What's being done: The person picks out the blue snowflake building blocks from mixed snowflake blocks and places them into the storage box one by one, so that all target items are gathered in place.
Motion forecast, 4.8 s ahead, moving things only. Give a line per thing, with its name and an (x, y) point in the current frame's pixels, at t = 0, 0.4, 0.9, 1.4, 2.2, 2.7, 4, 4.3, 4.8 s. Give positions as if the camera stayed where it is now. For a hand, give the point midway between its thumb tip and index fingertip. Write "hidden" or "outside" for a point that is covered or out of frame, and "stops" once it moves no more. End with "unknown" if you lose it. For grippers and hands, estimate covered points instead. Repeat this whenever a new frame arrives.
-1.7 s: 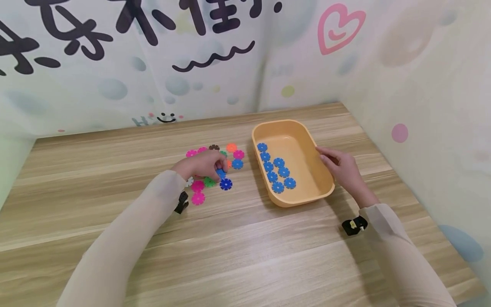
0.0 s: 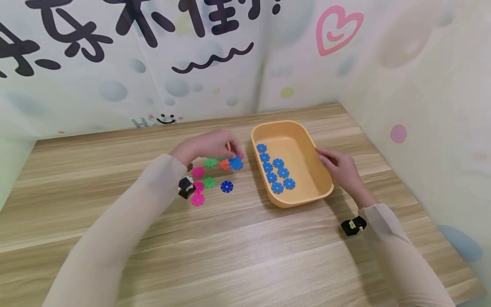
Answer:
light blue snowflake block: (237, 162) (262, 156) (272, 153) stops
left hand: (238, 158) (264, 151) (274, 149) (274, 146) (274, 147) (276, 145) (240, 162) stops

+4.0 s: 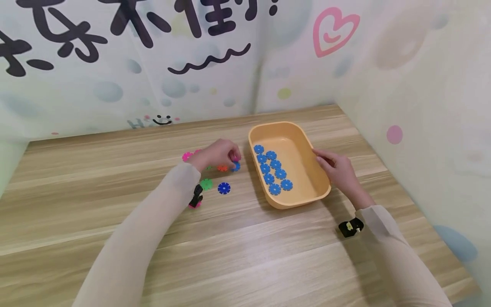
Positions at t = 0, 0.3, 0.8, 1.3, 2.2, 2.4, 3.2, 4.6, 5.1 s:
light blue snowflake block: (236, 166) (235, 166) (235, 166) (236, 166) (237, 167) (237, 167) (236, 169) (266, 145) (270, 144)
left hand: (237, 163) (237, 166) (237, 166) (237, 168) (237, 168) (236, 168) (238, 163) (266, 141) (270, 139)

